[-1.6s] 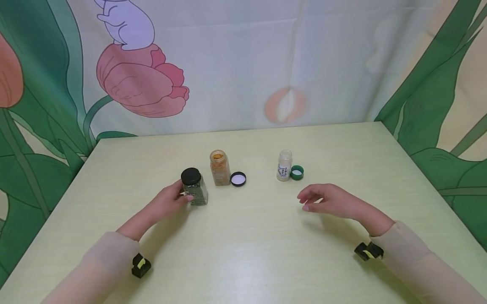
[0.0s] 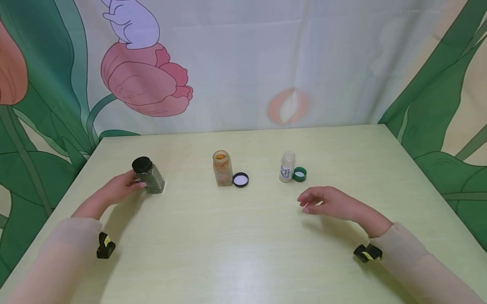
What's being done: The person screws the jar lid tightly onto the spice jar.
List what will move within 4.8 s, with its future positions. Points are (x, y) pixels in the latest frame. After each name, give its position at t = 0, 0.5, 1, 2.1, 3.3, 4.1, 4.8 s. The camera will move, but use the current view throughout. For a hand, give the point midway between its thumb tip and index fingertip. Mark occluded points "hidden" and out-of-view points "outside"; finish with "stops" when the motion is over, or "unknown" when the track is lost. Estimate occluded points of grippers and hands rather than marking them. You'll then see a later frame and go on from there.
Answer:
right hand: (289, 201) (288, 201) (290, 200) (296, 186) (295, 169) (291, 170) (289, 172)

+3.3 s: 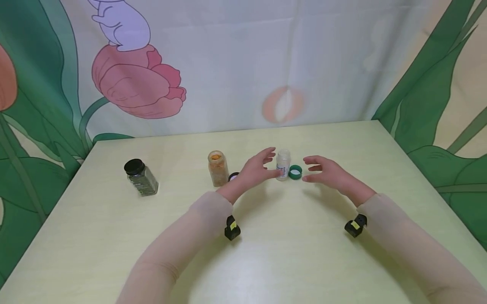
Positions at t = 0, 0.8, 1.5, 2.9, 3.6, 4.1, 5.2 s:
small clear spice jar: (283, 165) (283, 165) (283, 166) (283, 168) (284, 176) (285, 183) (286, 200)
green jar lid: (295, 171) (295, 171) (295, 172) (296, 172) (300, 174) (301, 174) (308, 189)
left hand: (270, 159) (274, 160) (275, 163) (276, 166) (276, 174) (278, 181) (280, 196)
right hand: (291, 166) (286, 168) (285, 170) (286, 171) (288, 172) (290, 173) (294, 186)

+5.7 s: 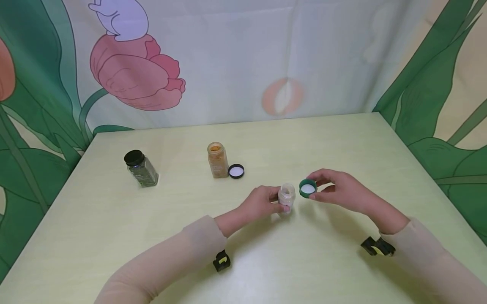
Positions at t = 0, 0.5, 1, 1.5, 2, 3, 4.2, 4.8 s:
green jar lid: (307, 188) (305, 190) (305, 190) (305, 189) (302, 184) (290, 187) stops
right hand: (294, 185) (292, 187) (291, 187) (291, 186) (286, 183) (276, 186) stops

